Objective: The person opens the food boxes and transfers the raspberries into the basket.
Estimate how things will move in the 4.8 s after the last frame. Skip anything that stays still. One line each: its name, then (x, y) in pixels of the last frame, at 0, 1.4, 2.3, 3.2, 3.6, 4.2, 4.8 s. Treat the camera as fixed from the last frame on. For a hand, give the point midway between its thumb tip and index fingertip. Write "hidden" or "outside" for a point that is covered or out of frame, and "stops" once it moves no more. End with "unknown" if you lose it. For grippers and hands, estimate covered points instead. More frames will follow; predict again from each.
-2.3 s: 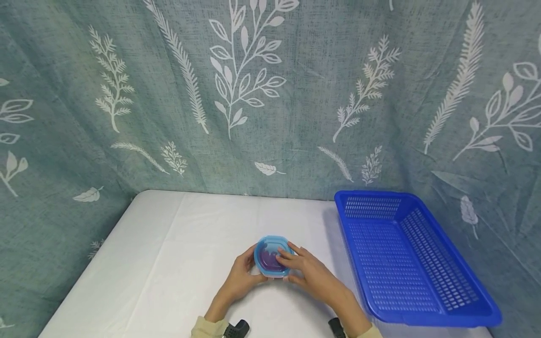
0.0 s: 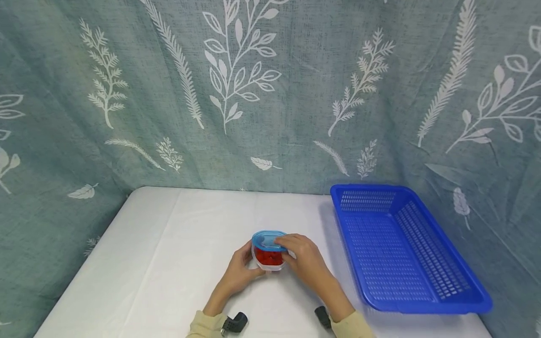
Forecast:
light blue plastic lid: (270, 240) (272, 209) (277, 207) (276, 214) stops
right hand: (284, 245) (286, 205) (290, 201) (291, 206) stops

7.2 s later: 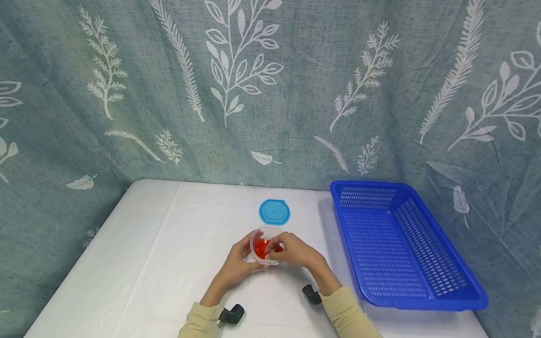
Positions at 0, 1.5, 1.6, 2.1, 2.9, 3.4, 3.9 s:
red raspberry: hidden (273, 244) (273, 244) (279, 245) (335, 203) (349, 191) (356, 194)
right hand: (274, 253) (279, 243) (280, 243) (285, 245) (338, 207) (351, 190) (358, 194)

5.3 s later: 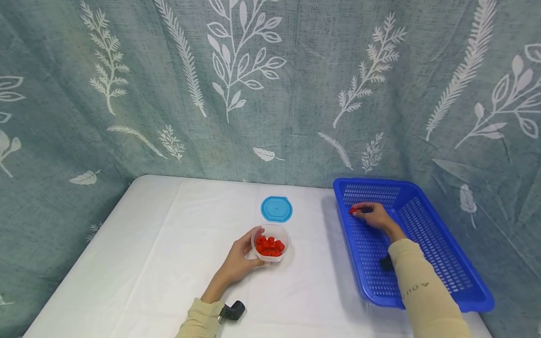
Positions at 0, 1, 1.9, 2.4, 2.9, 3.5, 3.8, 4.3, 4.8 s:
right hand: (356, 209) (354, 178) (304, 212) (280, 237) (273, 241) stops

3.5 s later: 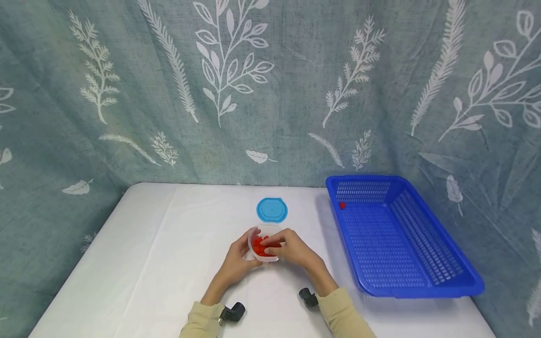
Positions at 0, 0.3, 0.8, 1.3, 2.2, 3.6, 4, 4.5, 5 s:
red raspberry: hidden hidden hidden (266, 243) (277, 231) (340, 187) (347, 186) (354, 189) (355, 201)
right hand: (270, 244) (270, 245) (271, 245) (272, 243) (281, 230) (342, 188) (349, 187) (354, 190) (356, 202)

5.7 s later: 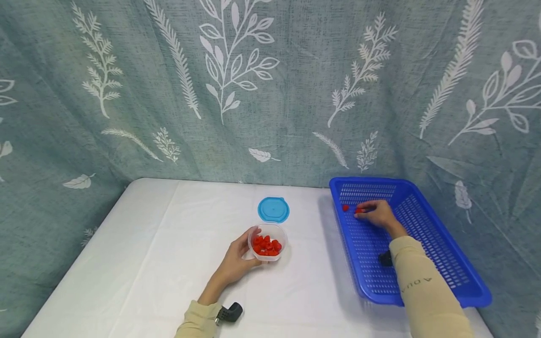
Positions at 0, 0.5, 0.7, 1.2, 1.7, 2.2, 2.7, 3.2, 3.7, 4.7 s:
right hand: (360, 211) (358, 211) (358, 210) (360, 202) (352, 184) (309, 218) (278, 241) (273, 241) stops

